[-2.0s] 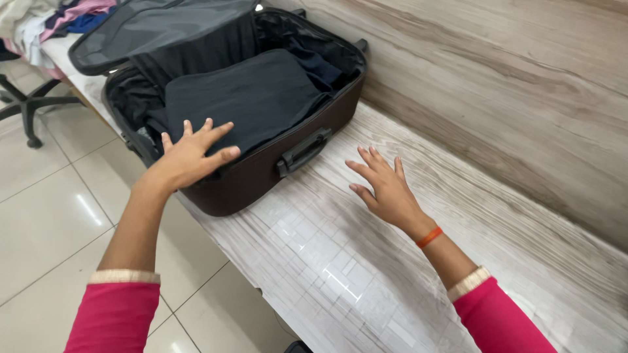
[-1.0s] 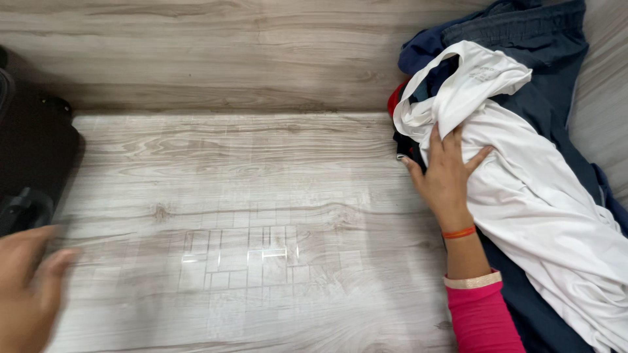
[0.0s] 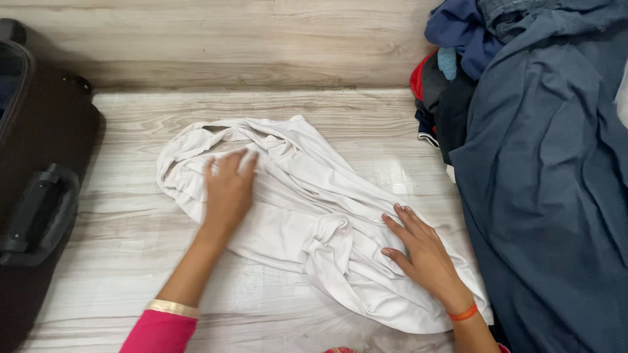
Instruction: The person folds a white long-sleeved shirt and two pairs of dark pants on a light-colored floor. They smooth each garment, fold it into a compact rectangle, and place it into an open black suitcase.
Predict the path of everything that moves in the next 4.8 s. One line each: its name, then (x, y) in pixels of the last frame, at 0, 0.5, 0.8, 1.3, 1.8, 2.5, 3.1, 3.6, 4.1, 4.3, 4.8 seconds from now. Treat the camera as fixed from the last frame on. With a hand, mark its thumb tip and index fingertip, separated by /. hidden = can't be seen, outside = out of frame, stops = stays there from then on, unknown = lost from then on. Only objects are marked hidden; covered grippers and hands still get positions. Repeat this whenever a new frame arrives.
white shirt: (319, 221) (298, 212) (287, 222) (287, 227) (281, 228) (281, 230) (281, 235) (312, 271) (286, 234) (289, 231) (291, 226)
left hand: (250, 174)/(254, 154) (305, 261)/(296, 253) (246, 286)/(233, 275) (293, 307)/(281, 274) (222, 285)/(226, 284) (237, 314)/(234, 276) (238, 340)/(249, 300) (215, 272)/(229, 242) (292, 258)/(280, 231) (334, 286)/(313, 277) (302, 221)/(309, 221)
right hand: (382, 252)/(384, 217) (369, 263)/(357, 240) (411, 219)/(400, 204) (415, 221)/(399, 210) (393, 255)/(382, 234) (412, 225)/(384, 221) (384, 246)/(369, 233) (412, 195)/(404, 183) (316, 253)/(315, 229) (320, 268)/(332, 243) (357, 267)/(351, 246)

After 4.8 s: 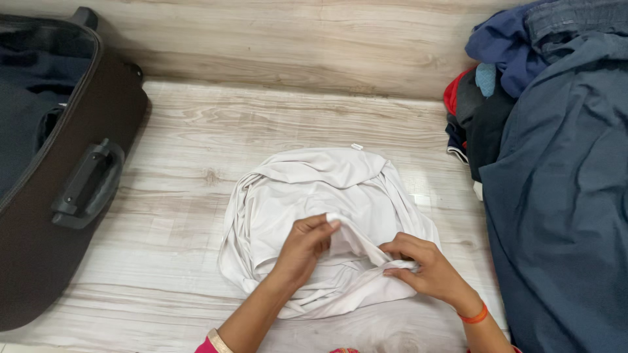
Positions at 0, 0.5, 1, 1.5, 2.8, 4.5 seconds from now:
white shirt: (329, 226) (347, 234) (344, 226) (346, 242) (341, 186) (311, 62)
left hand: (336, 223)/(343, 224) (307, 198)/(289, 150) (304, 198)/(295, 126) (345, 215)/(313, 156) (210, 110)/(183, 105) (90, 17)/(111, 43)
right hand: (384, 276)/(380, 255) (394, 250)/(396, 234) (348, 211)/(342, 201) (369, 197)/(357, 178) (494, 150)/(502, 113) unknown

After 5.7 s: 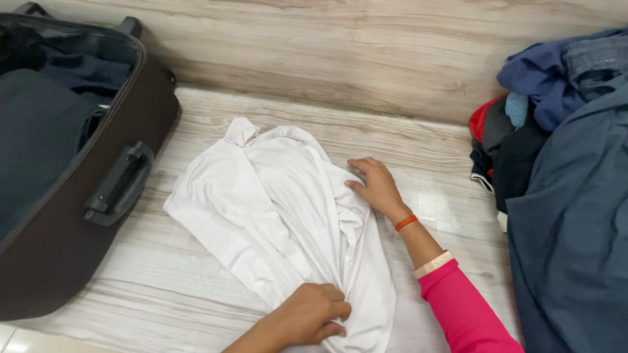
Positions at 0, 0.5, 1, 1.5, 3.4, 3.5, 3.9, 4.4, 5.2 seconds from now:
white shirt: (289, 226) (256, 223) (222, 240) (233, 235) (352, 228) (352, 228) (353, 227) (363, 229) (362, 192)
left hand: (344, 336)/(335, 319) (182, 333)/(168, 340) (47, 343)/outside (110, 323)/(93, 327) outside unknown
right hand: (346, 183)/(348, 162) (297, 177)/(293, 171) (316, 169)/(307, 156) (293, 187)/(285, 170) (545, 161)/(544, 150) (508, 207)/(507, 195) (386, 344)/(387, 340) (515, 283)/(512, 280) (553, 297)/(527, 276)

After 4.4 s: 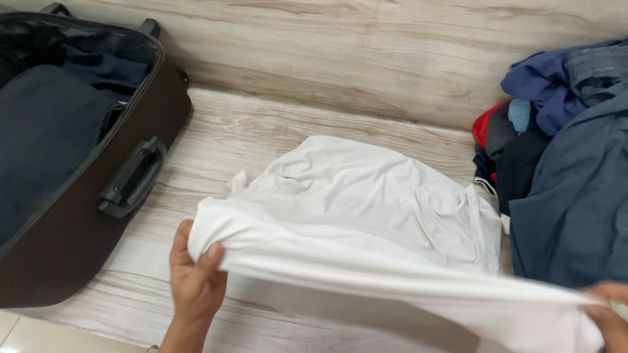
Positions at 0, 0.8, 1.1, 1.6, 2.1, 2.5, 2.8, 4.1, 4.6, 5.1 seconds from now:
white shirt: (368, 230) (367, 194) (355, 228) (358, 208) (350, 215) (349, 216) (349, 217) (370, 241) (299, 217) (289, 224)
left hand: (223, 243)/(214, 226) (201, 224)/(194, 220) (232, 306)/(231, 306) (259, 185)/(246, 180) (289, 247)/(283, 207) (276, 134)/(280, 122) (271, 134)/(275, 129) (369, 284)/(373, 237) (168, 207)/(191, 161) (354, 313)/(348, 280)
right hand: (518, 288)/(515, 286) (556, 303)/(530, 281) outside/(496, 337) (485, 221)/(485, 203) (408, 278)/(411, 235) (442, 164)/(438, 139) (457, 162)/(455, 151) (514, 279)/(503, 237) (335, 203)/(320, 167) (366, 205)/(335, 198)

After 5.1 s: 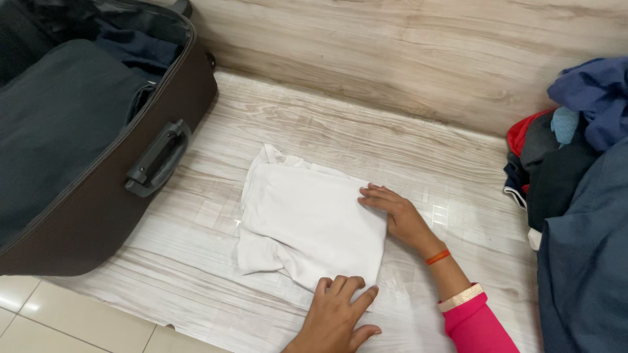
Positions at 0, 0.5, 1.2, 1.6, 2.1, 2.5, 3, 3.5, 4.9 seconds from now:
white shirt: (312, 224) (330, 212) (425, 176) (421, 172) (402, 254) (395, 233) (391, 230) (364, 256) (139, 102)
left hand: (370, 322)/(367, 289) (331, 284)/(341, 274) (345, 130)/(352, 131) (336, 193)/(346, 192) (343, 209)/(347, 205) (388, 252)/(387, 213) (359, 268)/(374, 239) (312, 271)/(334, 242) (168, 147)/(140, 132)
right hand: (391, 212)/(361, 202) (421, 185)/(412, 181) (565, 94)/(554, 96) (574, 205)/(553, 190) (478, 229)/(475, 219) (396, 244)/(402, 210) (407, 285)/(405, 235) (414, 253)/(383, 227) (488, 176)/(525, 155)

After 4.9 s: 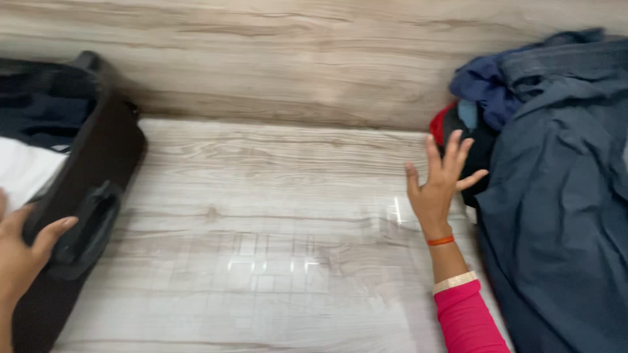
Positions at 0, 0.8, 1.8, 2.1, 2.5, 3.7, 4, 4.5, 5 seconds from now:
dark gray-blue track pants with white piping: (554, 206) (613, 216) (355, 262) (334, 243) (342, 237) (313, 237) (327, 240) (321, 237) (334, 225)
left hand: (81, 219)/(41, 211) (330, 237)/(317, 208) (280, 209)/(271, 178) (229, 180)/(218, 151) (220, 175)/(205, 147) (131, 308)/(157, 314) outside/(271, 324) (386, 234)/(384, 200) (400, 231)/(394, 192)
right hand: (403, 162)/(425, 137) (579, 110)/(572, 107) (293, 321)/(293, 273) (433, 328)/(423, 284) (594, 322)/(591, 295) (567, 311)/(568, 289) (601, 299)/(603, 286) outside (480, 217)/(474, 206)

